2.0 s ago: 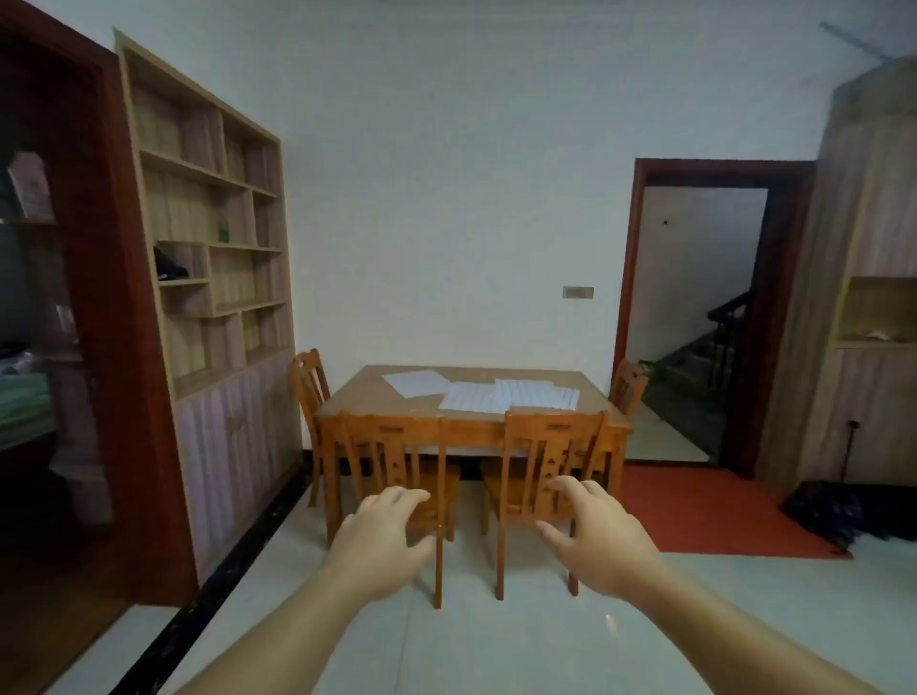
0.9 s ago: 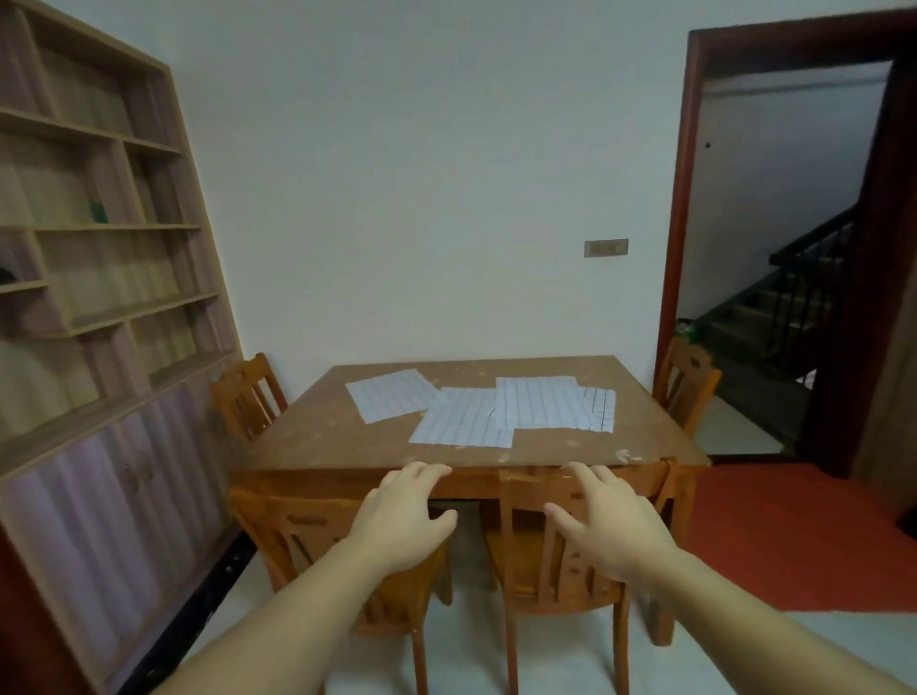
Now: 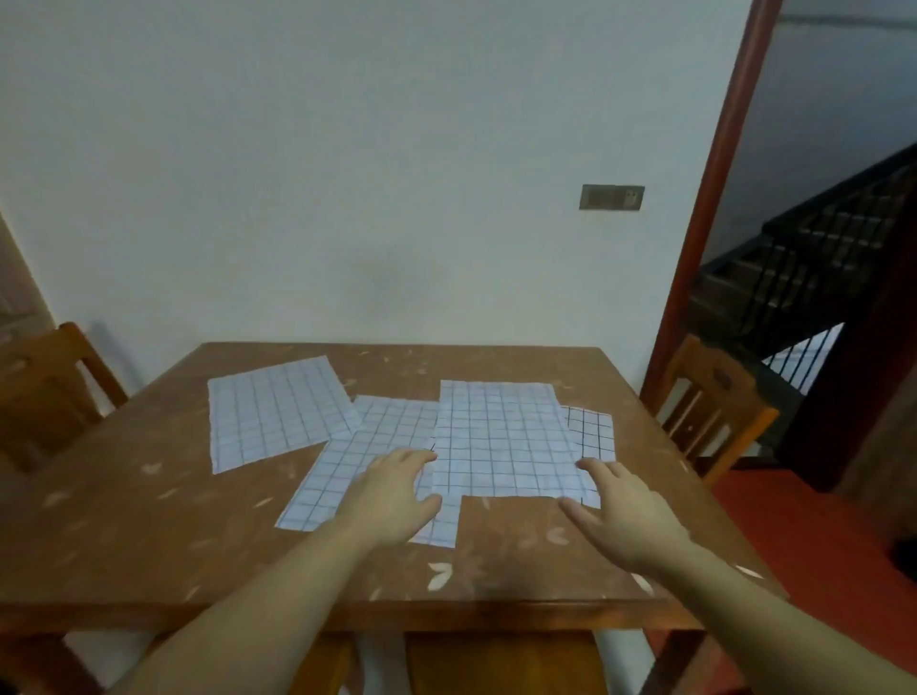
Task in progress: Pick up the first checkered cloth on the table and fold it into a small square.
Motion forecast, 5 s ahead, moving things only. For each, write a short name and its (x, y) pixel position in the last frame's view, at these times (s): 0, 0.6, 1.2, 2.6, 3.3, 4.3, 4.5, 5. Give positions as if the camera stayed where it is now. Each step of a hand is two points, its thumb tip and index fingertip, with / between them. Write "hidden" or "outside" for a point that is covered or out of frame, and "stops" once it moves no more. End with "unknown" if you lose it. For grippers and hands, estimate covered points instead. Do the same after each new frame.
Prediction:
white cloth with blue-grey checks: (503, 437) (503, 437) (504, 436) (521, 493) (538, 504) (606, 482) (611, 468) (598, 443)
left hand: (440, 490)/(436, 446) (483, 458)/(471, 438) (490, 471)/(464, 449) (505, 476)/(496, 433) (532, 448)/(531, 457) (563, 377)/(557, 395) (575, 365)/(581, 376) (574, 368)/(556, 363)
right hand: (556, 489)/(575, 451) (530, 454)/(543, 442) (512, 469)/(530, 461) (556, 448)/(557, 454) (598, 480)/(608, 497) (601, 414)/(593, 393) (584, 387)/(584, 379) (597, 341)/(614, 367)

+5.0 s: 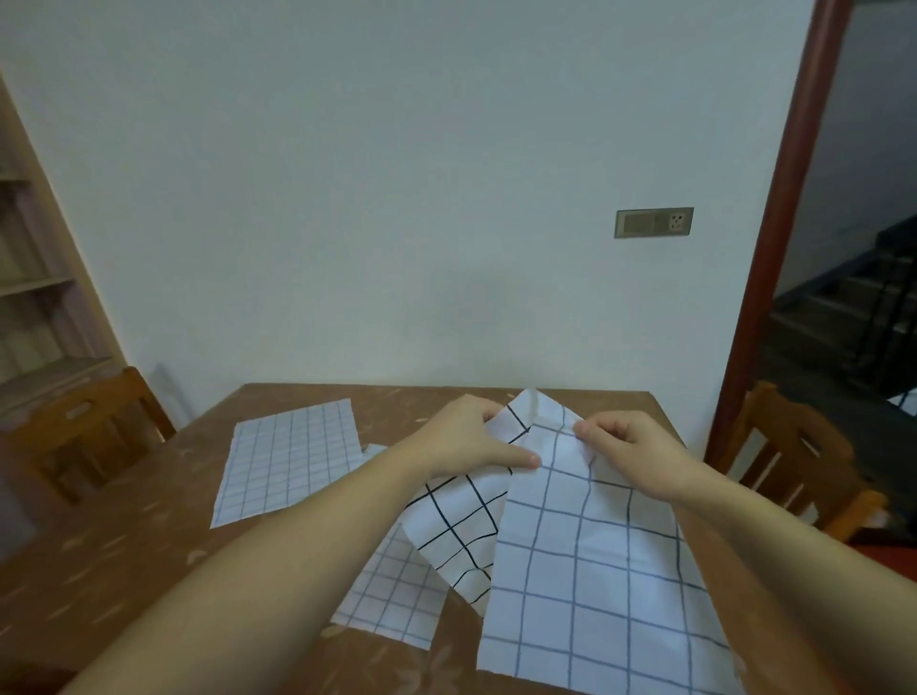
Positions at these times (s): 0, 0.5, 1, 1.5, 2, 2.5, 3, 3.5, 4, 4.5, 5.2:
white cloth with blue-grey checks: (587, 552) (559, 562) (553, 535) (566, 504) (569, 488) (554, 491) (559, 525) (571, 525) (587, 521) (571, 506) (544, 511)
left hand: (535, 460)/(518, 450) (543, 437)/(492, 436) (512, 452)/(484, 446) (512, 435)/(517, 408) (528, 416)/(524, 405) (527, 418)/(532, 423) (541, 424)/(534, 455) (544, 425)/(556, 422) (544, 372)/(555, 390) (560, 390)/(553, 409) (543, 379)/(550, 388)
right hand: (573, 421)/(601, 455) (555, 429)/(562, 433) (565, 416)/(587, 435) (617, 377)/(636, 403) (506, 491)/(552, 457) (517, 455)/(536, 468) (537, 450)/(547, 439) (591, 387)/(591, 400) (597, 394)/(608, 415) (572, 394)/(580, 408) (572, 400)/(581, 416)

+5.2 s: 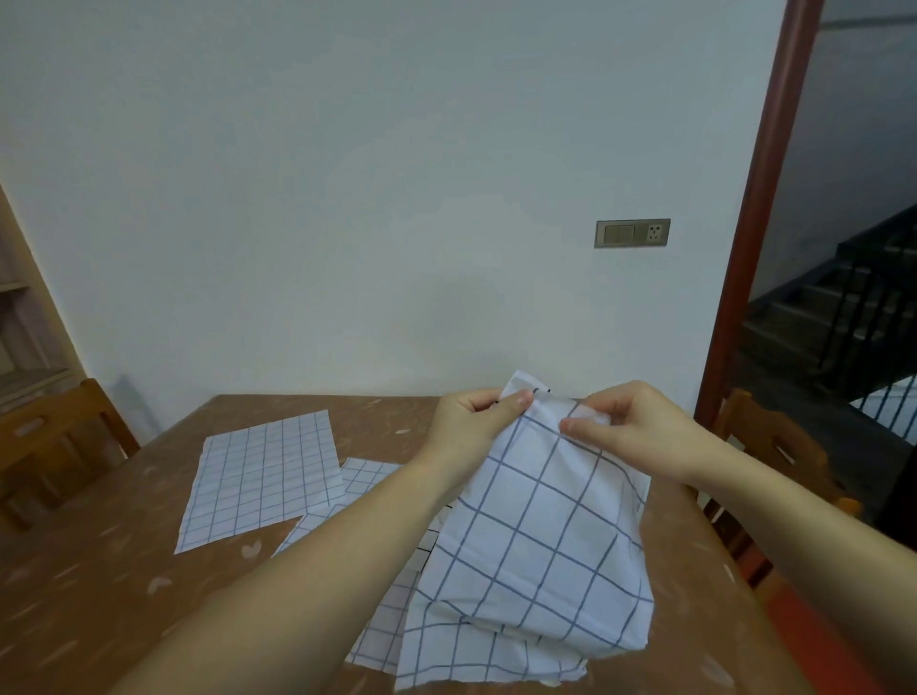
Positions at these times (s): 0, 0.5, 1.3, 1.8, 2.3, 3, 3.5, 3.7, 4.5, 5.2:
white cloth with blue-grey checks: (533, 537) (522, 542) (528, 542) (541, 534) (574, 561) (503, 515) (523, 543) (536, 543) (580, 535) (580, 517)
left hand: (530, 397)/(537, 406) (461, 394)/(467, 398) (464, 407)/(473, 411) (457, 407)/(469, 412) (565, 423)/(519, 435) (479, 355)/(465, 384) (523, 396)/(498, 422) (549, 415)/(531, 432) (496, 399)/(497, 398) (509, 399)/(510, 406)
right hand: (561, 420)/(569, 434) (614, 450)/(630, 475) (631, 444)/(640, 456) (621, 418)/(615, 418) (565, 413)/(573, 424) (607, 516)/(654, 534) (576, 492)/(599, 502) (551, 433)/(577, 468) (650, 400)/(637, 407) (668, 396)/(651, 410)

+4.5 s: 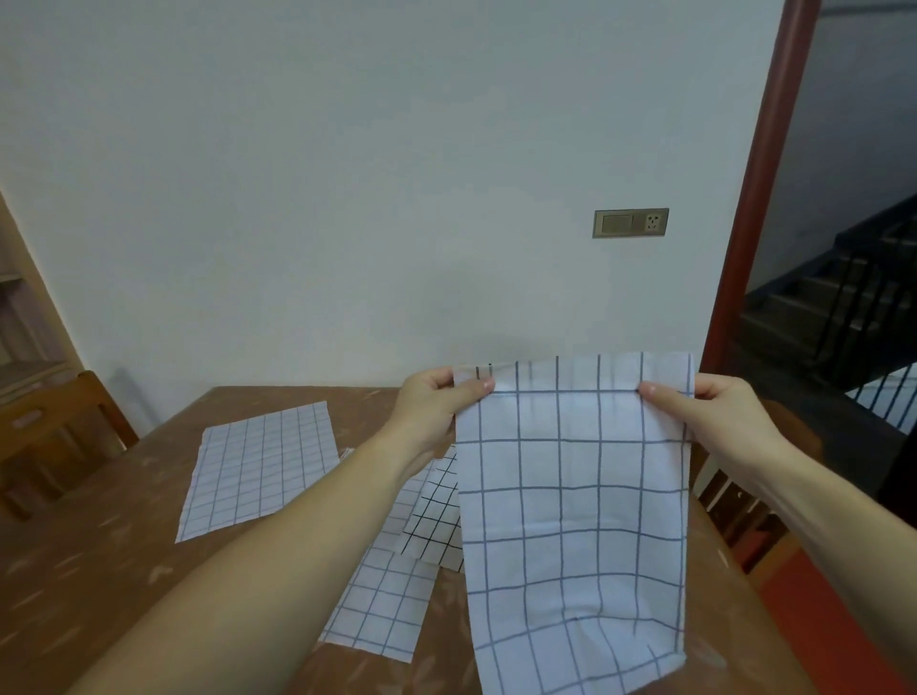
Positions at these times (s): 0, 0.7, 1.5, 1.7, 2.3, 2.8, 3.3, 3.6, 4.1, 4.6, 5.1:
white cloth with blue-grey checks: (576, 519) (576, 502) (565, 525) (587, 528) (534, 484) (511, 468) (486, 462) (491, 465) (507, 450) (502, 528) (545, 501)
left hand: (493, 386)/(495, 385) (506, 386)/(507, 393) (497, 409)/(509, 416) (503, 449)/(512, 450) (462, 394)/(470, 400) (435, 391)/(442, 395) (422, 394)/(428, 399) (419, 391)/(423, 398) (432, 387)/(441, 390) (472, 407)/(479, 416) (458, 431)/(480, 431)
right hand: (646, 386)/(633, 394) (664, 383)/(647, 396) (643, 429)/(622, 445) (650, 428)/(628, 442) (604, 520)/(601, 530) (626, 497)/(614, 480) (631, 461)/(630, 455) (631, 466)/(641, 474) (637, 432)/(602, 449) (600, 462)/(593, 460) (603, 462)/(592, 441)

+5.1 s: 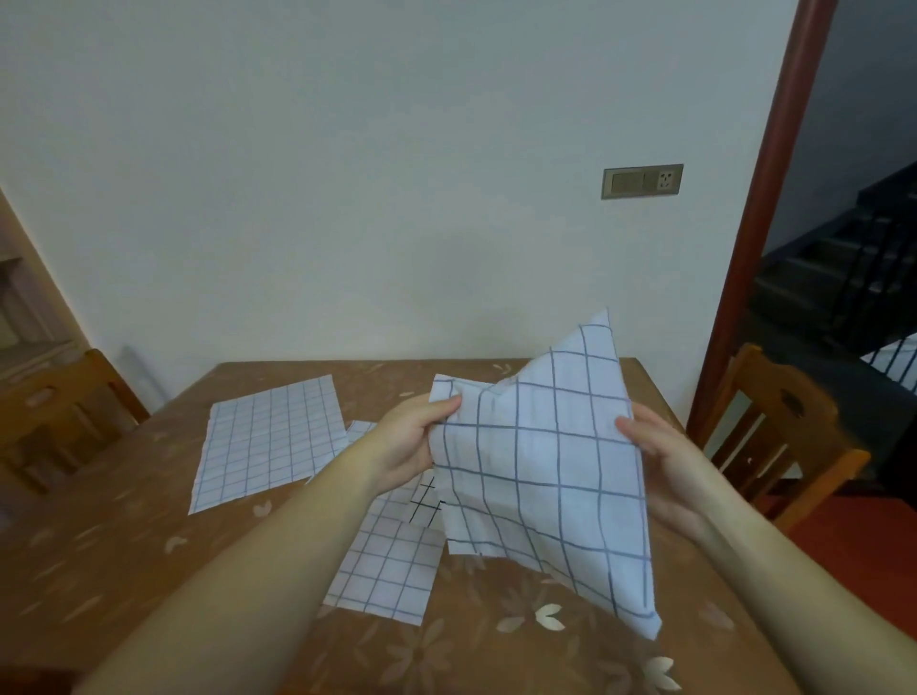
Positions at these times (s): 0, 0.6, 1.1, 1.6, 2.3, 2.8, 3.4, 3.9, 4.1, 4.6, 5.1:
white cloth with blue-grey checks: (552, 470) (558, 478) (567, 470) (538, 509) (535, 462) (560, 464) (572, 458) (565, 459) (565, 460) (569, 460) (589, 467)
left hand: (460, 400)/(484, 400) (488, 431)/(465, 378) (474, 436)/(478, 442) (549, 411)/(550, 426) (504, 395)/(511, 403) (510, 396)/(523, 403) (497, 379)/(509, 376) (497, 371)/(510, 367) (498, 368)/(510, 366) (489, 359)/(514, 362) (523, 405)/(529, 411)
right hand: (612, 430)/(600, 408) (652, 416)/(668, 376) (641, 403)/(634, 393) (584, 422)/(589, 380) (630, 395)/(618, 421) (643, 386)/(625, 387) (625, 392)/(633, 372) (624, 381)/(609, 378) (634, 372)/(615, 380) (646, 364)/(629, 361) (652, 352)/(622, 375)

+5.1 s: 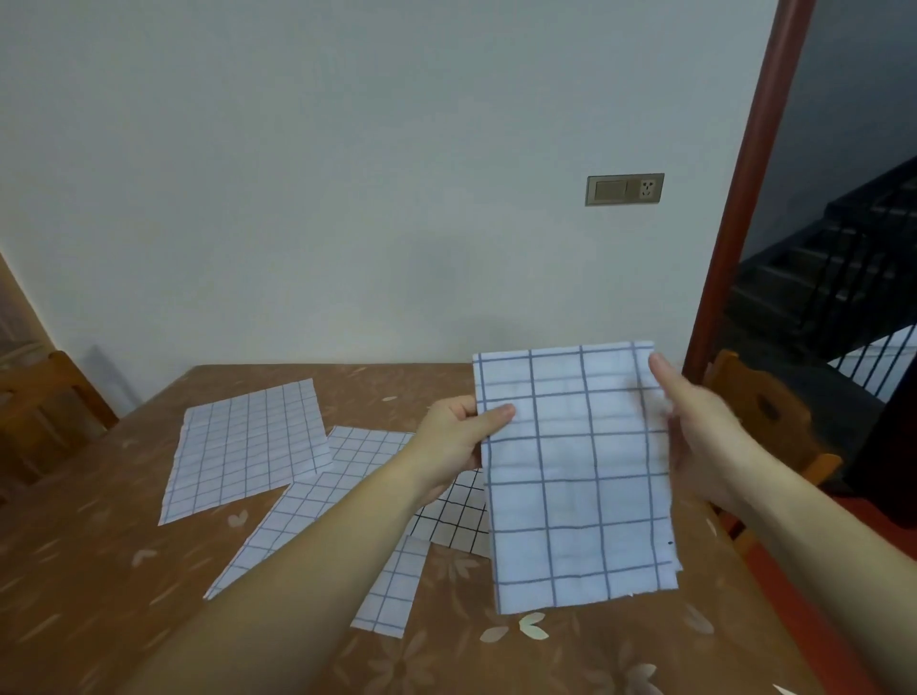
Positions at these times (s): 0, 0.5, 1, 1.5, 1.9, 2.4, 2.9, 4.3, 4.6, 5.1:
white cloth with blue-grey checks: (576, 476) (572, 465) (579, 484) (564, 487) (591, 557) (571, 506) (560, 504) (537, 491) (542, 495) (563, 454)
left hand: (510, 413)/(516, 419) (508, 450)/(516, 446) (492, 431)/(512, 423) (496, 427)/(514, 432) (559, 446)/(555, 474) (541, 429)/(540, 436) (536, 411)/(535, 425) (511, 388)/(521, 398) (540, 410)/(536, 417) (550, 442)/(546, 440)
right hand: (639, 361)/(608, 383) (612, 446)/(597, 442) (634, 452)/(605, 464) (642, 492)/(606, 476) (586, 413)/(583, 451) (610, 419)/(595, 438) (597, 428)/(597, 413) (604, 401)/(604, 384) (605, 386)/(591, 408) (587, 457)/(575, 481)

